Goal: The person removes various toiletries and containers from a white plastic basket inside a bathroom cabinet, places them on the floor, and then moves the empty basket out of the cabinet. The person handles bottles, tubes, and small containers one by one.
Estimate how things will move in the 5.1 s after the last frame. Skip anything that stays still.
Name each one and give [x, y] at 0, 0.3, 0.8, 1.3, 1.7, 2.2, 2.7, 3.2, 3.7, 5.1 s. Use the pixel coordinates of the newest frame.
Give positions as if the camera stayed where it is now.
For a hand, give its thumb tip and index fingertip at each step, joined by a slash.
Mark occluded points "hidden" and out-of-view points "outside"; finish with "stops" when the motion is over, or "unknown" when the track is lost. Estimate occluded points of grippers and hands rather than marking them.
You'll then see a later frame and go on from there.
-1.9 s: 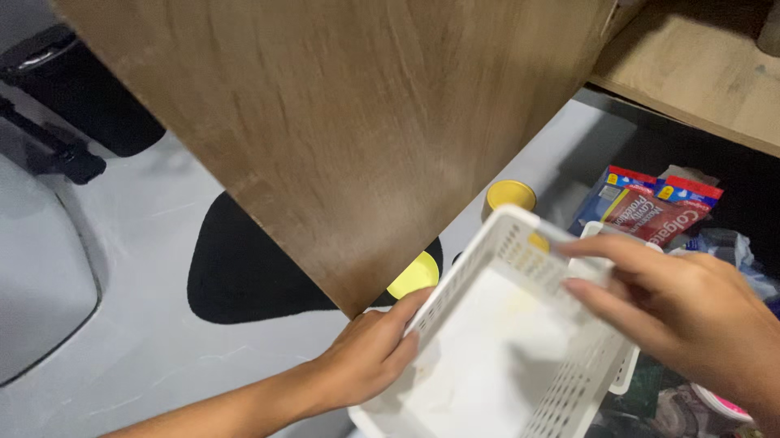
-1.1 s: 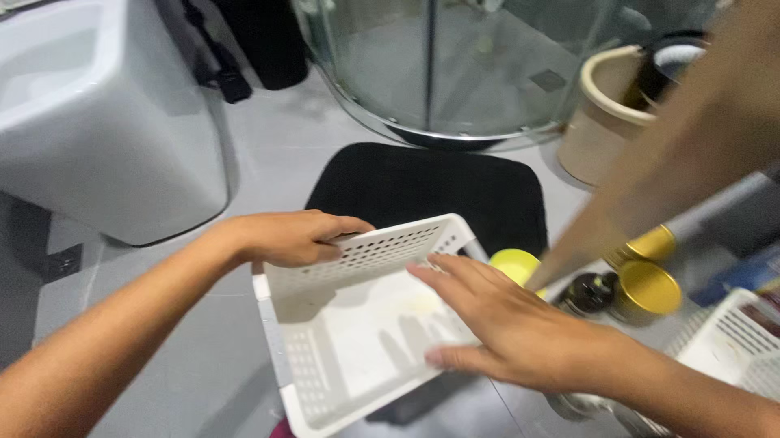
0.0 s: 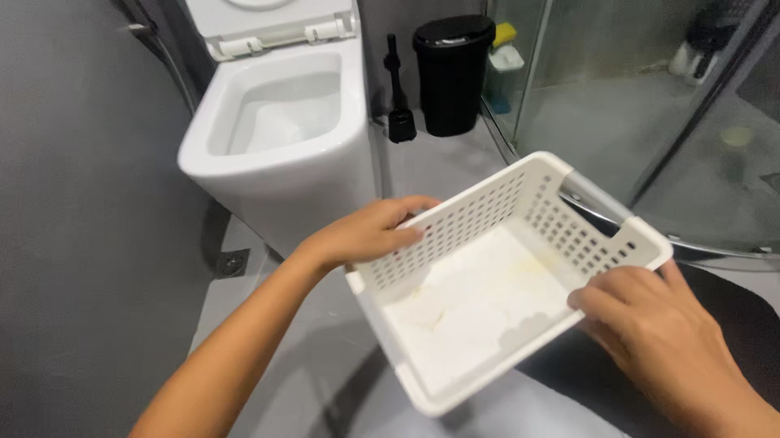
wide white perforated basket: [497, 280] [516, 246] [551, 233] [570, 222] [519, 211] [494, 230] [446, 225] [376, 262] [301, 258] [385, 291]
left hand: [418, 236]/[441, 207] [426, 213]/[453, 163] [469, 240]/[498, 222] [483, 224]/[525, 223] [434, 222]/[475, 212] [383, 237]/[422, 212] [355, 287]/[349, 246] [298, 311]/[257, 265] [192, 340]/[139, 291] [298, 322]/[276, 298]
right hand: [590, 332]/[581, 306] [574, 302]/[573, 281] [576, 309]/[588, 296] [601, 300]/[609, 290] [547, 287]/[556, 278] [525, 304]/[526, 284] [488, 275]/[484, 259] [423, 291]/[411, 279] [354, 282]/[345, 267] [460, 256]/[460, 279]

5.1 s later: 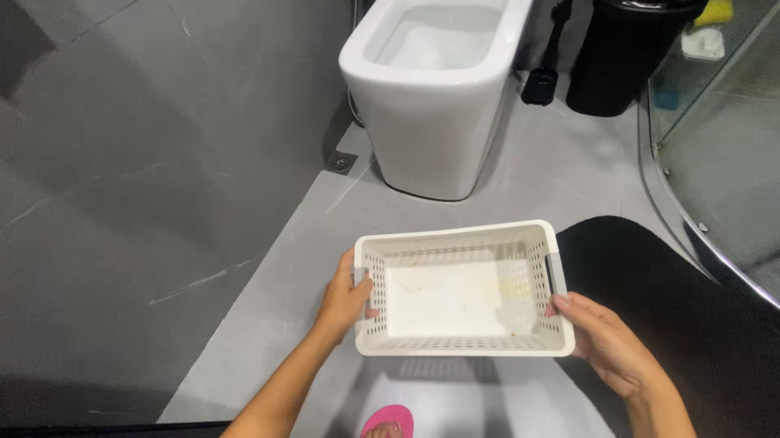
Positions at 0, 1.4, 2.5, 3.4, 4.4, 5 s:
wide white perforated basket: [461, 292] [513, 251] [611, 320] outside hidden hidden
left hand: [369, 280]/[360, 249] [503, 289]/[483, 285] [584, 323]/[600, 315] outside outside outside
right hand: [559, 297]/[546, 318] [622, 296]/[595, 301] [778, 392]/[760, 383] outside outside outside

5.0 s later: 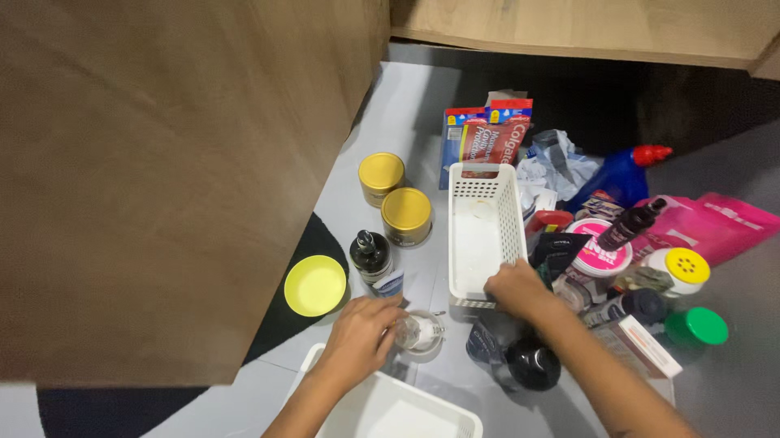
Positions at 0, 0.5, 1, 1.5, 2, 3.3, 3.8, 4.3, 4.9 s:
wide white perforated basket: [388, 414] [388, 414] [388, 414] [388, 414] [388, 414] [430, 403] [396, 431] outside outside
narrow white perforated basket: [485, 235] [475, 243] [473, 249] [457, 287] [415, 383] [284, 430] outside outside outside
left hand: [395, 329]/[402, 314] [410, 311]/[418, 295] [413, 312]/[420, 288] [415, 298]/[395, 254] [361, 376]/[356, 323] outside/[250, 426] outside/[265, 403] [410, 402]/[420, 360] [447, 190]/[437, 112]
right hand: [502, 301]/[497, 296] [476, 317]/[485, 305] [484, 331]/[493, 309] [497, 393]/[493, 382] [506, 375]/[501, 338] [453, 326]/[446, 304] [439, 322]/[448, 314] [442, 300]/[434, 275] [606, 88]/[604, 62]

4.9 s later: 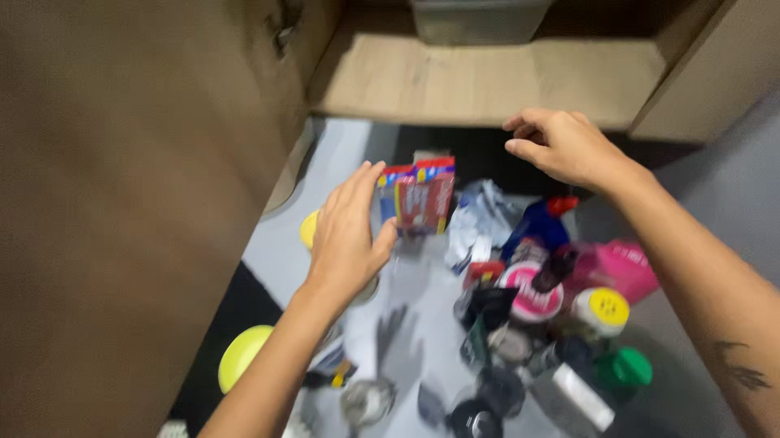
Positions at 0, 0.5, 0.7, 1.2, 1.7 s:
left hand: [389, 225]/[378, 166] [428, 173]/[431, 112] [445, 172]/[447, 107] [505, 231]/[522, 166] [674, 396]/[718, 361]
right hand: [508, 149]/[507, 130] [509, 105]/[510, 85] [492, 101]/[494, 77] [527, 209]/[533, 177] [694, 388]/[717, 337]

